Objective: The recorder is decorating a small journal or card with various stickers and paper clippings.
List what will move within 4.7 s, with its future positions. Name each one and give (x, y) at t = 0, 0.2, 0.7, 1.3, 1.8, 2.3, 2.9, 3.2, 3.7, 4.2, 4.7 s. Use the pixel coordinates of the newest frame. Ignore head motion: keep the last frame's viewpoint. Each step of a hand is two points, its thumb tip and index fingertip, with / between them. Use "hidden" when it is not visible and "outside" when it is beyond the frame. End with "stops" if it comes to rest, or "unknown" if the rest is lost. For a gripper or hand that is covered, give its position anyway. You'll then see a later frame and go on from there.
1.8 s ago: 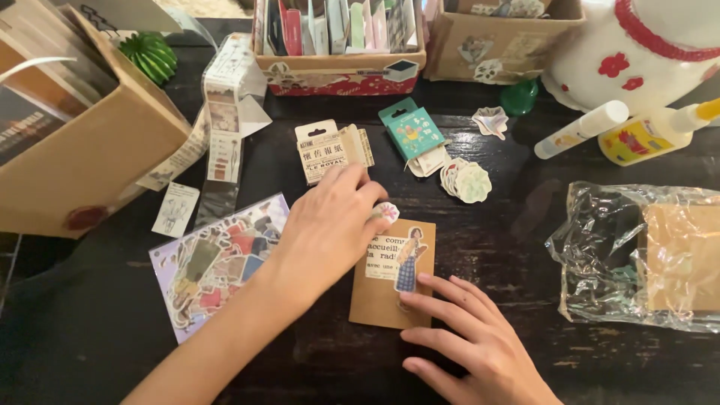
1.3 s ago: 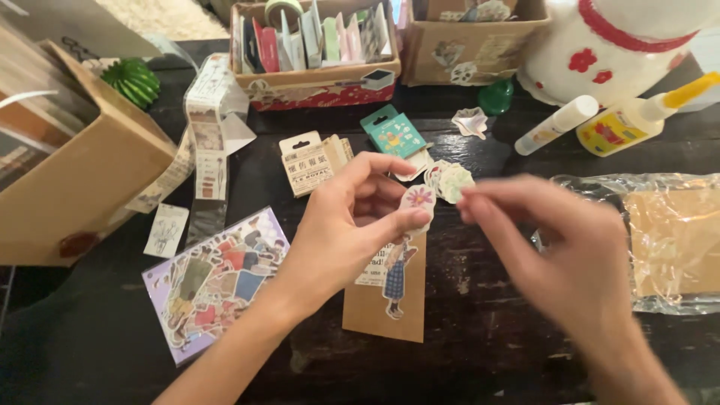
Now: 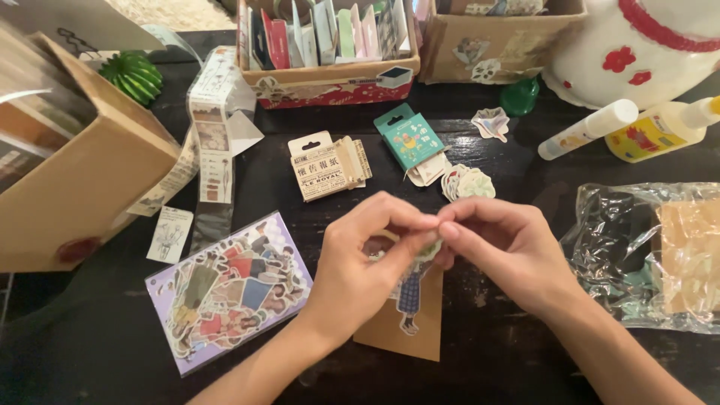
pink and green succulent sticker: (429, 244) (431, 215) (420, 194) (422, 226) (423, 227) (427, 229) (430, 231) (429, 232) (427, 231) (429, 229) (443, 240)
left hand: (431, 234)/(428, 228) (431, 206)/(432, 200) (424, 184)/(422, 179) (428, 213)/(427, 202) (426, 217)/(430, 205) (428, 221)/(435, 209) (430, 225)/(437, 212) (431, 226)/(435, 213) (430, 222)/(433, 210) (430, 222)/(435, 206) (433, 243)/(441, 232)
right hand: (449, 232)/(437, 228) (455, 199)/(438, 201) (448, 175)/(430, 177) (444, 210)/(439, 202) (452, 214)/(441, 207) (458, 213)/(440, 209) (463, 215)/(445, 210) (459, 218)/(443, 214) (455, 215)/(441, 210) (452, 219)/(435, 216) (455, 222)/(440, 237)

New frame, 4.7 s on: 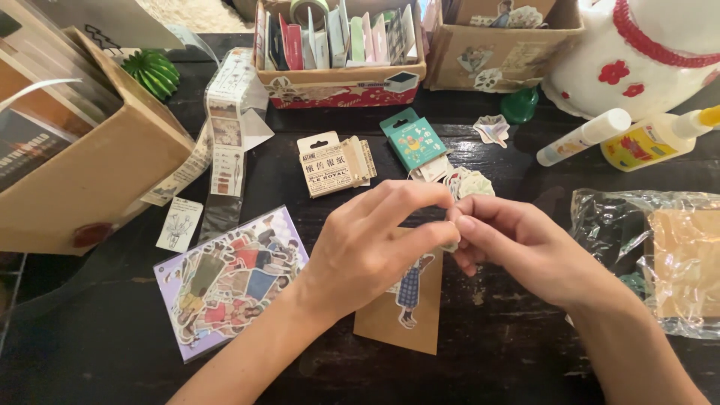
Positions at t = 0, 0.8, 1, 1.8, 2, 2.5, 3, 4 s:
pink and green succulent sticker: (450, 237) (458, 223) (457, 234) (394, 291) (394, 293) (398, 296) (400, 293) (402, 290)
white sticker backing paper: hidden (474, 202) (480, 194) (496, 166) stops
left hand: (441, 239)/(450, 228) (438, 237)/(442, 226) (437, 233)/(437, 221) (391, 272)/(390, 268) (394, 278)/(395, 269) (396, 276)/(391, 259) (399, 277)/(387, 267) (401, 277)/(387, 269)
right hand: (462, 221)/(446, 236) (491, 193)/(485, 203) (502, 183)/(499, 191) (492, 199)/(477, 184) (422, 299)/(420, 271) (416, 330)/(426, 298) (417, 332)/(420, 307) (418, 330)/(423, 305)

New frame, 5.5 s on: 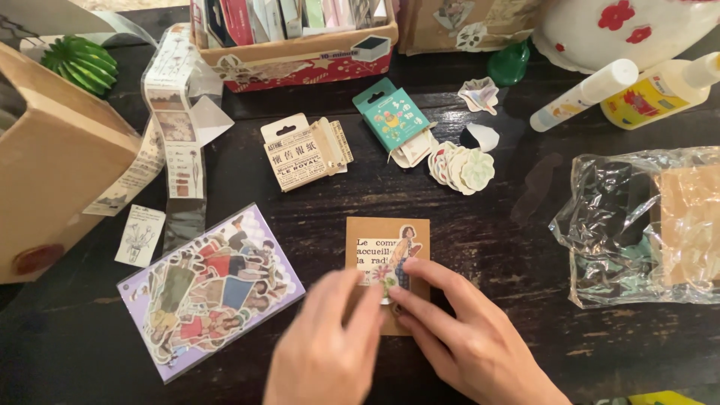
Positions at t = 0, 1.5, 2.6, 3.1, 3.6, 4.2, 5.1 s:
pink and green succulent sticker: (384, 281) (391, 287) (392, 286) (390, 286) (390, 287) (382, 281) (371, 274)
left hand: (380, 316)/(374, 283) (366, 300)/(383, 243) (366, 295)/(385, 263) (363, 291)/(373, 277) (369, 308)/(383, 264) (385, 300)/(381, 273) (380, 301)/(375, 270)
right hand: (410, 322)/(396, 289) (430, 294)/(430, 252) (428, 294)/(427, 254) (419, 300)/(414, 272) (426, 308)/(404, 279) (413, 303)/(415, 283) (396, 297)/(402, 286)

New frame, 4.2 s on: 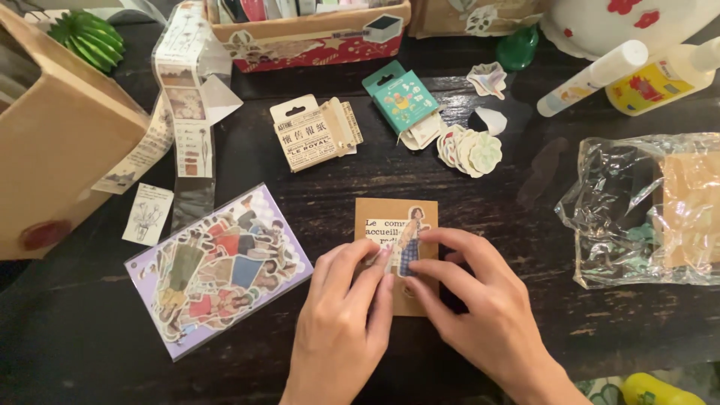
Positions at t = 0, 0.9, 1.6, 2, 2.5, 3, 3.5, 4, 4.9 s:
right hand: (415, 284)/(417, 263) (397, 278)/(404, 266) (407, 274)/(410, 254) (402, 275)/(402, 257) (401, 270)/(407, 260) (413, 271)/(412, 256) (419, 283)/(403, 265) (410, 294)/(406, 271) (403, 296)/(408, 278)

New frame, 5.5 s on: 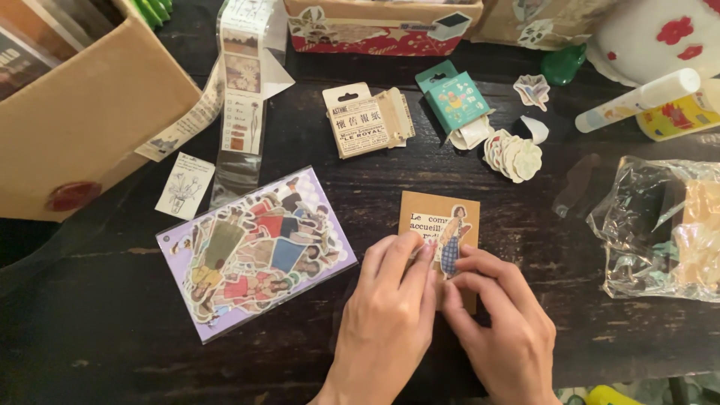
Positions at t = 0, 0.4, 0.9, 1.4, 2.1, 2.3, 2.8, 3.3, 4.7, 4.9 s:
pink and green succulent sticker: (431, 252) (431, 252) (431, 252) (431, 252) (435, 252) (434, 252) (439, 257) (441, 259) (449, 259) (452, 259)
left hand: (433, 280)/(427, 249) (432, 279)/(428, 247) (432, 279)/(429, 246) (433, 280)/(428, 248) (435, 281)/(431, 246) (435, 279)/(429, 247) (440, 287)/(428, 251) (433, 285)/(428, 251) (427, 264)/(437, 242) (421, 268)/(439, 239)
right hand: (450, 285)/(457, 278) (460, 286)/(466, 275) (458, 288)/(462, 275) (467, 276)/(475, 267) (459, 290)/(464, 263) (451, 280)/(460, 258) (459, 265)/(467, 253) (463, 262)/(473, 256) (468, 260)/(479, 255) (469, 262)/(476, 252)

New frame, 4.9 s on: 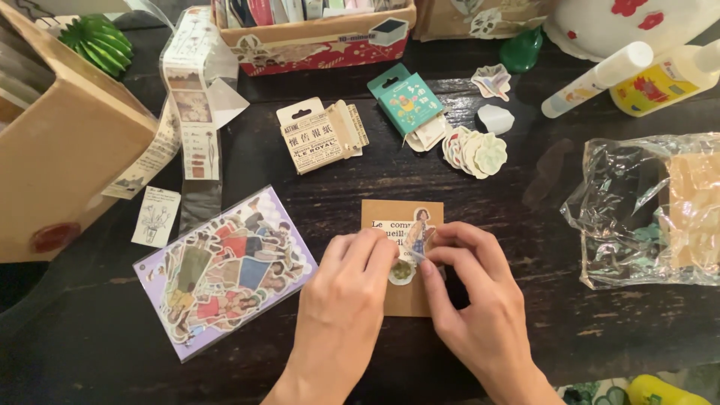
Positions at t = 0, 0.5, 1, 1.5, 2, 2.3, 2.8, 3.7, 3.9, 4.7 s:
left hand: (377, 278)/(390, 248) (379, 277)/(391, 256) (380, 274)/(395, 249) (386, 269)/(394, 248) (390, 261)/(390, 252) (393, 260)/(392, 251) (389, 267)/(396, 250) (367, 306)/(379, 264) (375, 312)/(382, 269) (384, 318)/(387, 256)
right hand: (428, 266)/(432, 256) (428, 266)/(432, 254) (428, 265)/(432, 253) (421, 273)/(426, 259) (421, 272)/(426, 258) (420, 271)/(425, 257) (414, 280)/(419, 260) (410, 293)/(416, 265) (416, 306)/(415, 276) (412, 331)/(408, 253)

